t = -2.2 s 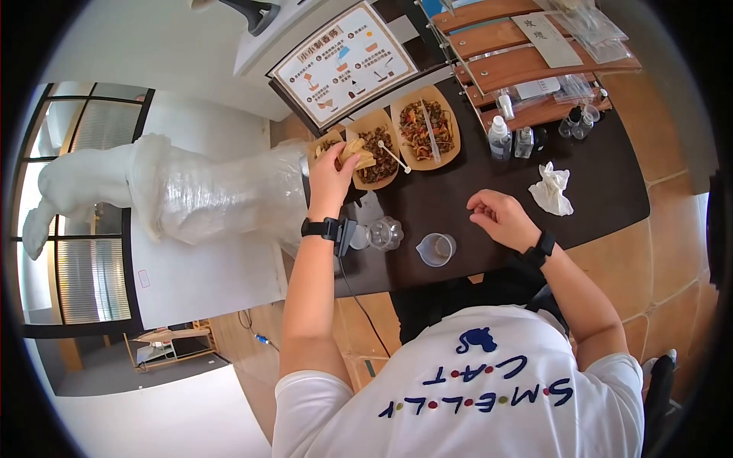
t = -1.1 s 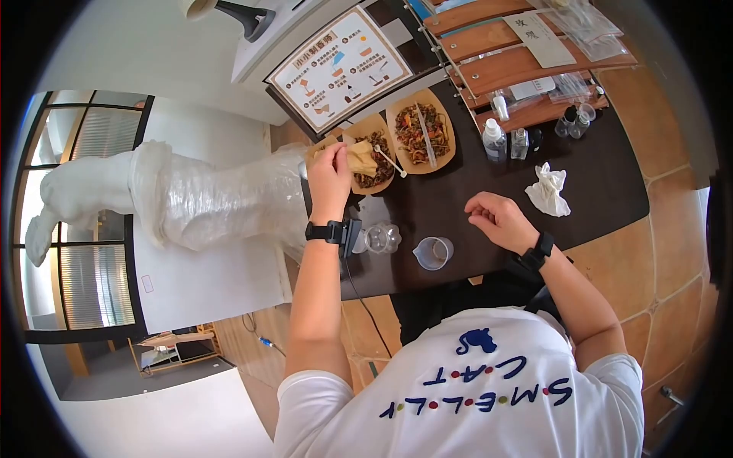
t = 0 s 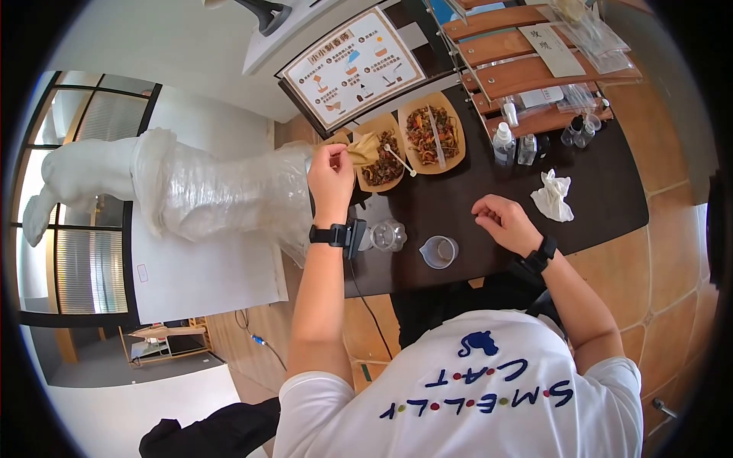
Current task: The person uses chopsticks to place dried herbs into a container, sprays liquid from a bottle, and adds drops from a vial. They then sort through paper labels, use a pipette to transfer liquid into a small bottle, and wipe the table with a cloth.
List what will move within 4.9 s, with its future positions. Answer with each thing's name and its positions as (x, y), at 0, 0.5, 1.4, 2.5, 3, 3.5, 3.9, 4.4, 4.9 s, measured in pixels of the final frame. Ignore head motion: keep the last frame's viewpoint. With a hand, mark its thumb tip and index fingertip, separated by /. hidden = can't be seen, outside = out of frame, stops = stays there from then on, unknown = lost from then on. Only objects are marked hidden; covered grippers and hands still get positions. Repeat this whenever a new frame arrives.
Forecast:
brown paper filter: (364, 149) (368, 154) (359, 159) (360, 145) (371, 145) (355, 166) (376, 225) (380, 241) (409, 252)
left hand: (344, 152)/(343, 148) (348, 154)/(344, 154) (337, 164)/(333, 164) (341, 163)/(337, 156) (342, 168)/(335, 156) (336, 176)/(333, 159) (363, 253)/(363, 197) (365, 238)/(371, 211) (393, 247)/(403, 234)

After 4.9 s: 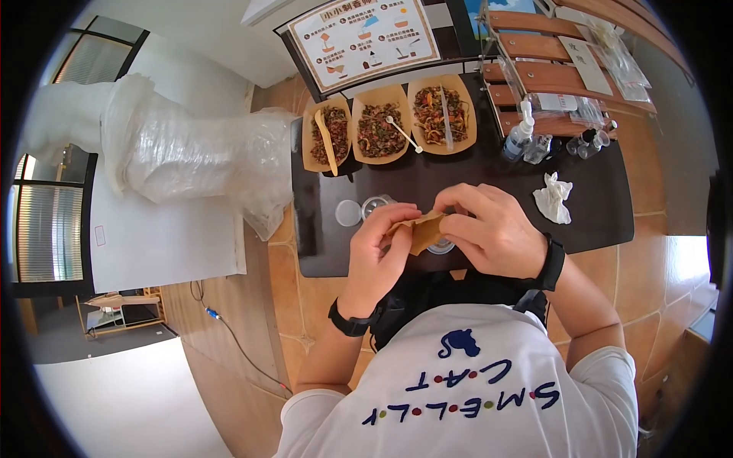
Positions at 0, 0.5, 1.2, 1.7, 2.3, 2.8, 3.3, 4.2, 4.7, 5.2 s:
brown paper filter: (423, 231) (427, 237) (432, 228) (432, 230) (441, 233) (443, 234) (443, 232) (468, 198) stops
small plastic measuring cup: (441, 244) (441, 244) (441, 244) (441, 232) (436, 232) (439, 233) (440, 231) (466, 198) stops
small clear ribbed jar: (378, 208) (378, 208) (378, 208) (378, 208) (378, 208) (378, 208) (378, 208) (378, 208) (389, 211) (397, 215)
left hand: (402, 224)/(416, 211) (437, 247)/(413, 207) (454, 266)/(400, 201) (450, 252)/(412, 199) (449, 250)/(418, 199) (452, 253)/(422, 200) (452, 250)/(423, 199) (414, 226)/(360, 187) (403, 226)/(365, 190) (412, 231)/(377, 195)
right hand: (456, 239)/(457, 231) (456, 243)/(457, 236) (462, 232)/(465, 228) (458, 239)/(460, 235) (458, 245)/(457, 236) (439, 270)/(446, 237) (452, 274)/(450, 237) (478, 217)/(464, 183) (469, 165)/(462, 127) (401, 157)/(425, 143)

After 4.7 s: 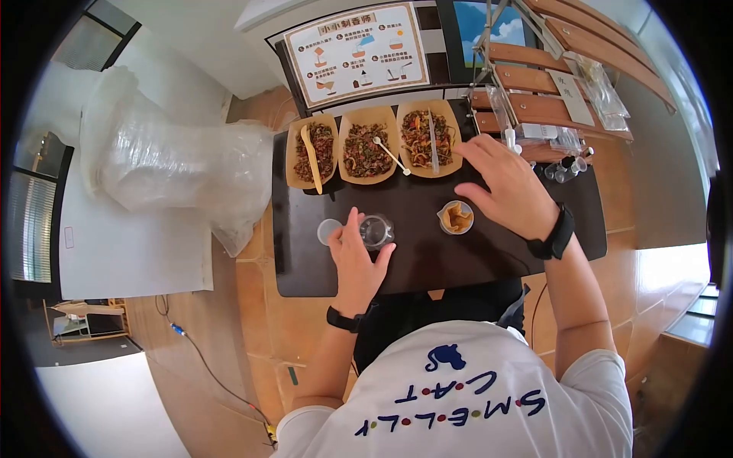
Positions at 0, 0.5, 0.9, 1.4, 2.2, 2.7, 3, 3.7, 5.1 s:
small clear ribbed jar: (376, 231) (382, 236) (381, 238) (381, 238) (382, 238) (380, 239) (381, 239) (381, 239) (303, 213)
chopstick-like wooden tongs: (312, 158) (312, 158) (312, 158) (312, 158) (311, 156) (314, 127) (328, 123) (338, 136) (345, 140)
left hand: (388, 247)/(353, 210) (397, 252)/(363, 215) (396, 255)/(367, 219) unknown
right hand: (464, 189)/(460, 153) (389, 179)/(413, 165) (403, 161)/(410, 156) (391, 168)/(414, 158) (310, 180)/(308, 172) (330, 151)/(328, 145) (347, 130)/(336, 120) (351, 129)/(344, 125) (357, 137)/(352, 132)

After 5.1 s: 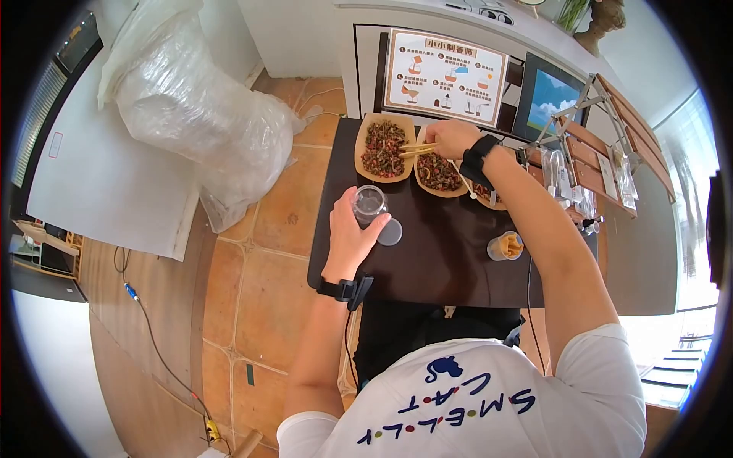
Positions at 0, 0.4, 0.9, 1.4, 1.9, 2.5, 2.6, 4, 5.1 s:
chopstick-like wooden tongs: (420, 149) (419, 149) (419, 150) (413, 152) (399, 165) (415, 161) (414, 159) (402, 174) (409, 154)
right hand: (439, 151)/(433, 145) (442, 150)/(433, 146) (441, 150)/(434, 148) (439, 153)/(436, 155) (426, 166)/(419, 161) (438, 158)/(429, 156) (439, 156)/(430, 154) (431, 172)/(424, 169) (433, 152)/(423, 150)

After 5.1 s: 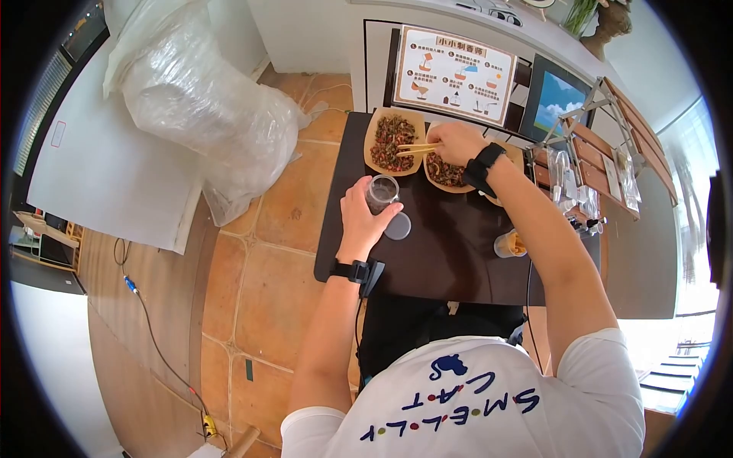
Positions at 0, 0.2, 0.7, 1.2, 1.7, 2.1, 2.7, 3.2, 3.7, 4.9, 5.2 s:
small clear ribbed jar: (382, 194) (382, 194) (382, 193) (382, 192) (382, 193) (381, 193) (399, 197) (464, 252) (472, 251) stops
chopstick-like wooden tongs: (419, 149) (418, 150) (423, 149) (410, 179) (412, 136) (400, 134) (413, 149) stops
clear plastic spray bottle: hidden hidden hidden hidden hidden hidden (561, 213) (561, 213) (561, 213) (518, 273) (511, 270)
white spray pump cap with tube: hidden hidden hidden hidden hidden hidden hidden (571, 205) (571, 205) (555, 258) (548, 254)
right hand: (443, 148)/(433, 146) (444, 150)/(434, 148) (444, 151)/(442, 151) (435, 174)/(431, 167) (439, 142)/(439, 140) (417, 151)/(422, 146) (562, 207)/(559, 194) (595, 251)/(595, 245) (581, 225)/(592, 206) (552, 270)/(555, 254) (543, 273)/(545, 247)

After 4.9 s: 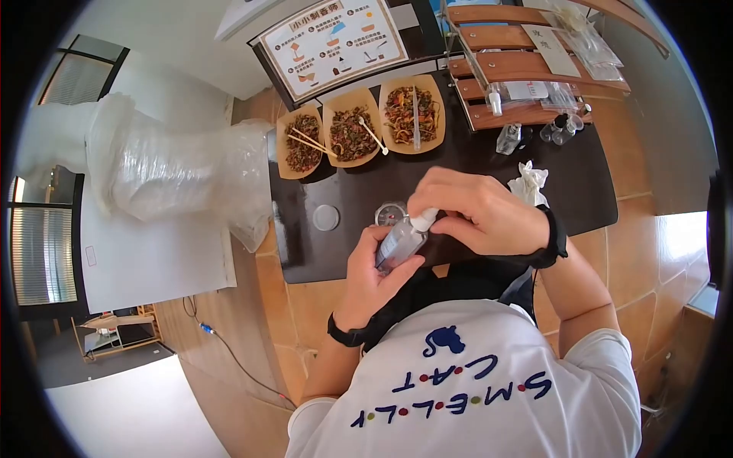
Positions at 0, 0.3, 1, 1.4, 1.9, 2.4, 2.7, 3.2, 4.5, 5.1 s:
clear plastic spray bottle: (399, 245) (393, 242) (372, 252) (361, 251) (361, 244) (367, 238) (367, 240) (406, 240) (511, 135) (489, 134)
white spray pump cap with tube: (424, 219) (422, 214) (449, 194) (487, 180) (497, 180) (498, 180) (498, 174) (447, 217) (519, 121) (502, 114)
left hand: (419, 261)/(393, 235) (414, 256)/(387, 233) (388, 269)/(369, 244) (371, 266)/(344, 246) (367, 257)/(345, 238) (367, 254)/(351, 230) (374, 256)/(350, 229) (418, 261)/(392, 228) (351, 228)/(308, 200) (341, 219)/(317, 199)
right hand: (430, 234)/(427, 212) (424, 239)/(420, 204) (452, 206)/(445, 192) (482, 193)/(476, 175) (491, 193)/(486, 175) (491, 194)/(487, 174) (492, 186)/(487, 167) (448, 230)/(440, 213) (516, 133)/(521, 117) (498, 126)/(506, 120)

